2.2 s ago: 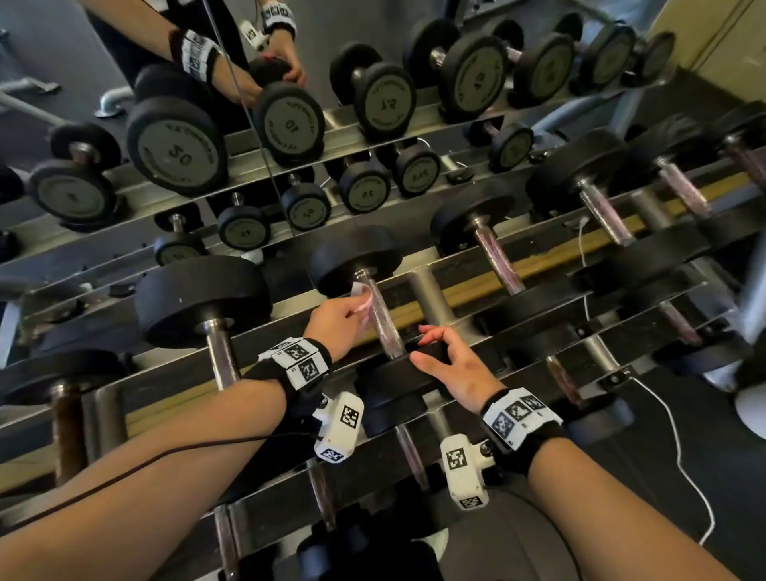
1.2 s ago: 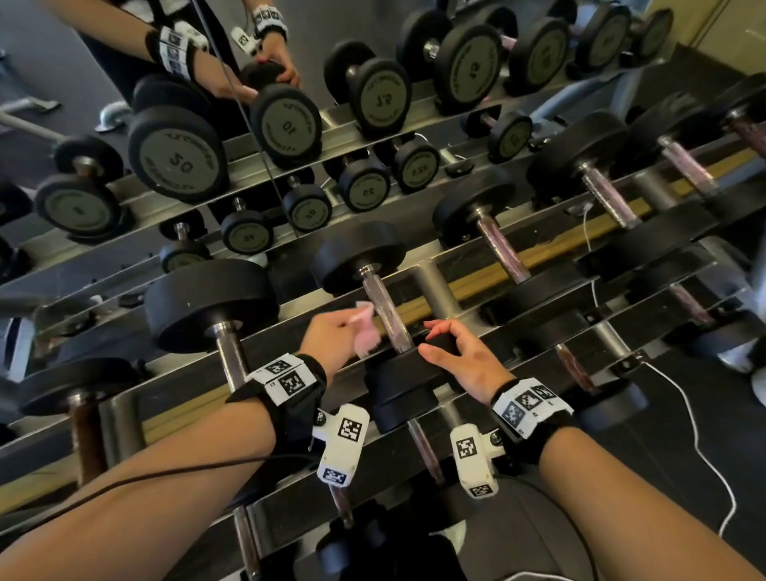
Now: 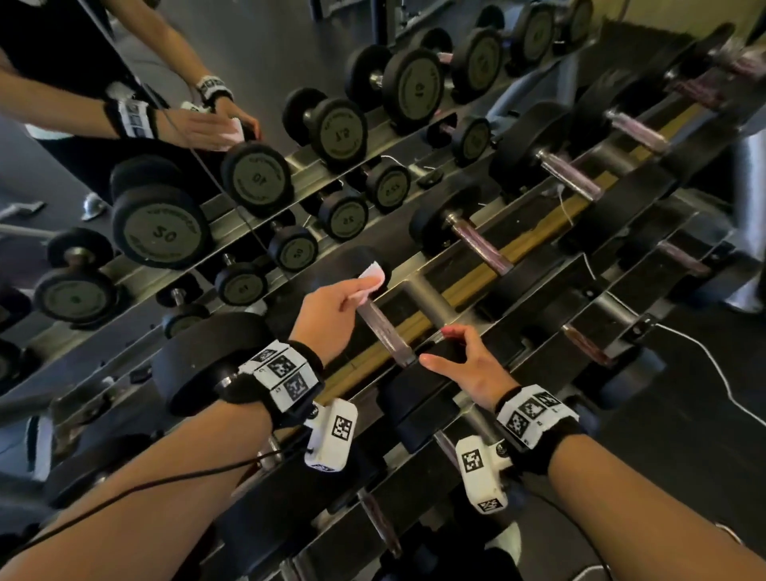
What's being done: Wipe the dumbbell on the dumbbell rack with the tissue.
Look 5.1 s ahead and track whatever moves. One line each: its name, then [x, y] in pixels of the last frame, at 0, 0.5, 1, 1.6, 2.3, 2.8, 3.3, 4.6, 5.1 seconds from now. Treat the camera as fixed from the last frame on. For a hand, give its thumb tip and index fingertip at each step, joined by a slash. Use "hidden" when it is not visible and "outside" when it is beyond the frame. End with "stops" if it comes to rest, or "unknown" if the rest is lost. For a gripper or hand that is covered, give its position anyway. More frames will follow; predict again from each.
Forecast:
pink tissue: [369, 281] [404, 327] [410, 337] [406, 344] [386, 309] [392, 316] [394, 328] [405, 336] [404, 335]
left hand: [354, 297]/[377, 279] [403, 349]/[416, 335] [392, 362]/[416, 352] [397, 331]/[407, 334] [385, 311]/[399, 289] [382, 323]/[393, 325] [387, 343]/[400, 351] [405, 342]/[413, 350] [401, 333]/[412, 344]

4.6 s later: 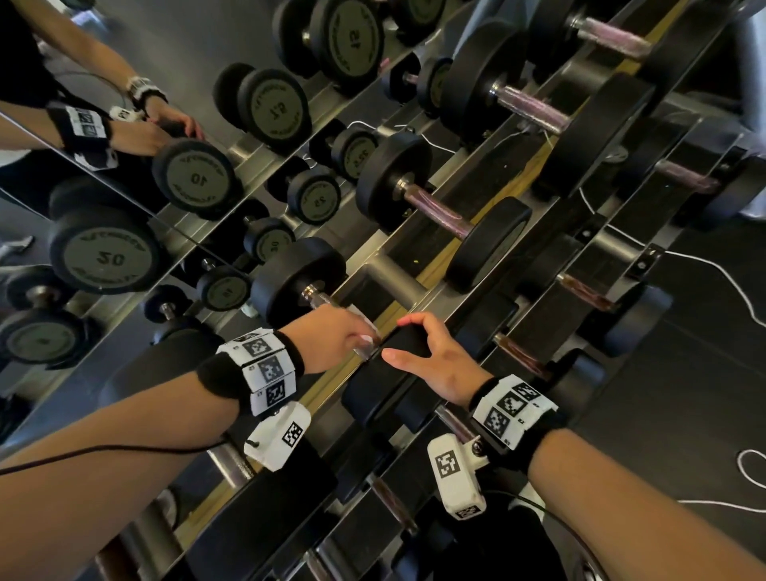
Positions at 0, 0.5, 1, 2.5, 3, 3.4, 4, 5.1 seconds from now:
pink tissue: [364, 328] [362, 327] [315, 346] [327, 341] [344, 356] [339, 358] [319, 350] [306, 345]
left hand: [362, 335]/[376, 341] [357, 326]/[374, 335] [298, 331]/[323, 322] [337, 338]/[339, 321] [343, 348]/[355, 333] [333, 359]/[324, 339] [316, 359]/[301, 335] [308, 341]/[308, 319]
right hand: [385, 355]/[397, 324] [385, 357]/[397, 326] [378, 358]/[375, 335] [379, 358]/[372, 344] stops

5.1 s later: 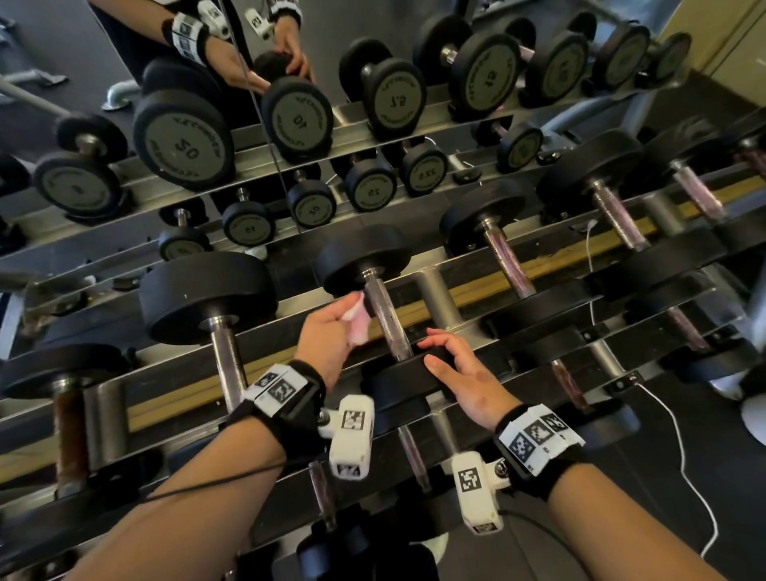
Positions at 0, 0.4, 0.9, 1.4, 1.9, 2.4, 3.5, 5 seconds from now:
pink tissue: [357, 320] [376, 329] [377, 337] [441, 336] [546, 302] [527, 284] [494, 257] [516, 292]
left hand: [358, 317]/[370, 299] [383, 324]/[395, 321] [356, 353]/[381, 313] [438, 326]/[444, 309] [533, 284]/[541, 279] [509, 278]/[503, 254] [500, 253]/[499, 247] [503, 302]/[527, 296]
right hand: [424, 363]/[418, 347] [425, 362]/[417, 350] [423, 361]/[423, 340] [471, 308]/[456, 315] [565, 295]/[580, 288] [550, 280]/[557, 261] [560, 295]/[565, 278] [562, 294]/[566, 277]

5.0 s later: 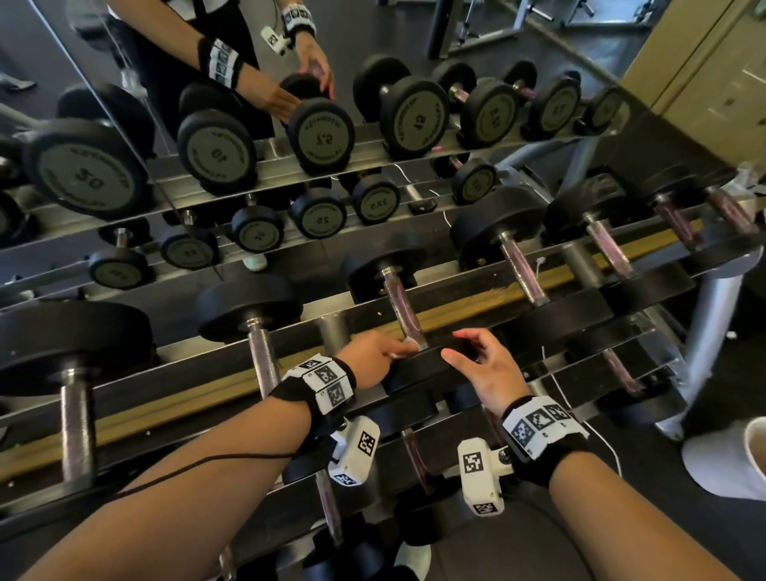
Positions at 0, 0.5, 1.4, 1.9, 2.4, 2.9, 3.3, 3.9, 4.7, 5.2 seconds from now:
pink tissue: [407, 347] [402, 329] [397, 326] [381, 313] [381, 319] [381, 316] [395, 312] [381, 321] [386, 329] [388, 346]
left hand: [392, 358]/[419, 351] [408, 329]/[419, 334] [401, 318]/[410, 315] [386, 306]/[390, 301] [375, 317]/[380, 301] [385, 318]/[378, 297] [387, 299]/[393, 296] [375, 318]/[373, 301] [386, 320]/[379, 307] [386, 341]/[380, 320]

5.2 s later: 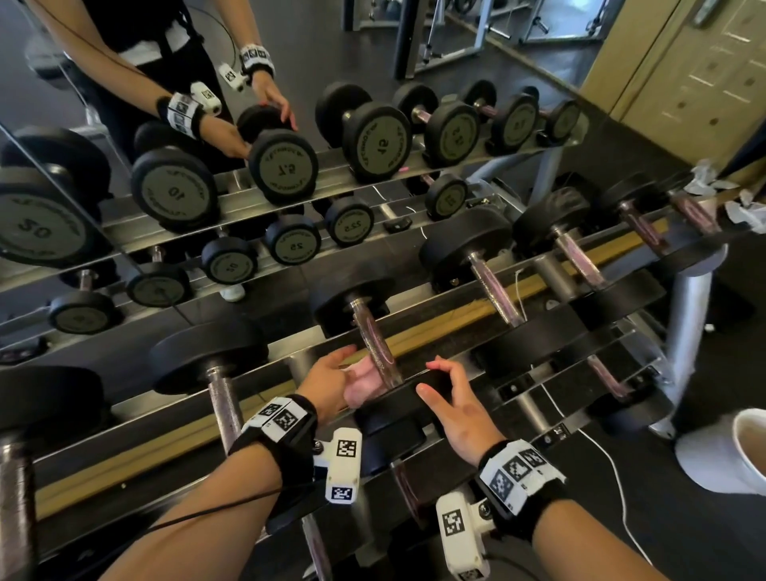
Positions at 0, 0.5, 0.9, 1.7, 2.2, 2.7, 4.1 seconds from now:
pink tissue: [363, 381] [384, 370] [379, 378] [355, 345] [382, 332] [380, 325] [369, 326]
left hand: [360, 377]/[353, 353] [373, 362]/[371, 342] [375, 365]/[368, 353] [344, 344]/[353, 319] [374, 350]/[395, 337] [374, 339]/[395, 332] [360, 343]/[380, 326]

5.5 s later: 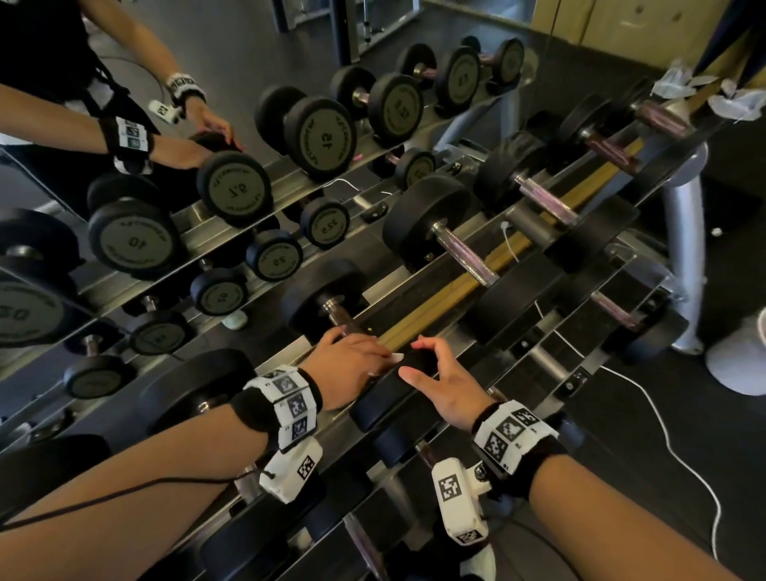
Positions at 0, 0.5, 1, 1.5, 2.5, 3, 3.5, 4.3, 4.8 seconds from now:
pink tissue: [394, 357] [392, 359] [370, 346] [367, 337] [350, 356] [368, 367] [335, 332] [318, 355] [328, 362]
left hand: [367, 373]/[400, 357] [368, 368]/[397, 359] [349, 348]/[389, 336] [346, 354]/[378, 334] [348, 342]/[359, 352] [378, 363]/[386, 373] [341, 332]/[352, 335] [322, 384]/[332, 339] [323, 361]/[338, 350]
right hand: [402, 372]/[412, 346] [401, 372]/[411, 347] [403, 372]/[412, 346] [402, 372]/[412, 346] [401, 371]/[412, 346] [401, 372]/[412, 346] [401, 370]/[411, 347] [397, 371]/[404, 343] [330, 372]/[341, 357]

